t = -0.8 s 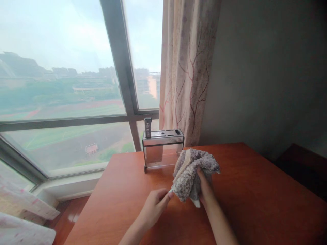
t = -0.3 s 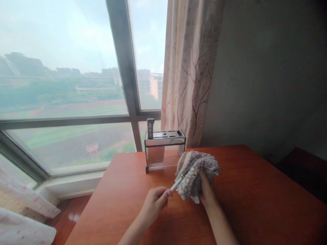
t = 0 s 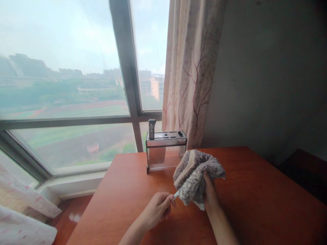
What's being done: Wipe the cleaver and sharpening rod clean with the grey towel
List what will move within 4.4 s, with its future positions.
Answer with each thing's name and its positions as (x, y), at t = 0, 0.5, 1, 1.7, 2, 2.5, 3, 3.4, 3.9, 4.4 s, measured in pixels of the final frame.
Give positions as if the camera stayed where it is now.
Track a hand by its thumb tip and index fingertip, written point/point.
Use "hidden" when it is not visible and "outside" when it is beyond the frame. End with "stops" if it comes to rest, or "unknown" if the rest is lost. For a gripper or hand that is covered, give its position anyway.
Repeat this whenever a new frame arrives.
grey fluffy towel: (197, 176) (198, 173) (186, 180) (186, 178) (187, 180) (185, 181) (183, 179) (188, 180) (189, 179) (191, 178)
metal sharpening rod: (176, 195) (178, 185) (173, 187) (166, 192) (172, 186) (173, 186) (170, 183) (176, 186) (171, 196) (171, 190)
left hand: (175, 195)/(175, 208) (172, 193)/(170, 200) (176, 196)/(172, 212) (169, 193)/(172, 194) (172, 194)/(174, 202) (176, 201)/(177, 205) (166, 192)/(170, 190) (173, 192)/(173, 204) (174, 195)/(174, 204) (173, 195)/(176, 199)
right hand: (203, 169)/(199, 166) (204, 168)/(202, 164) (191, 182)/(189, 175) (189, 174)/(189, 171) (190, 176)/(191, 171) (188, 178)/(187, 172) (185, 178)/(185, 172) (189, 177)/(189, 174) unknown

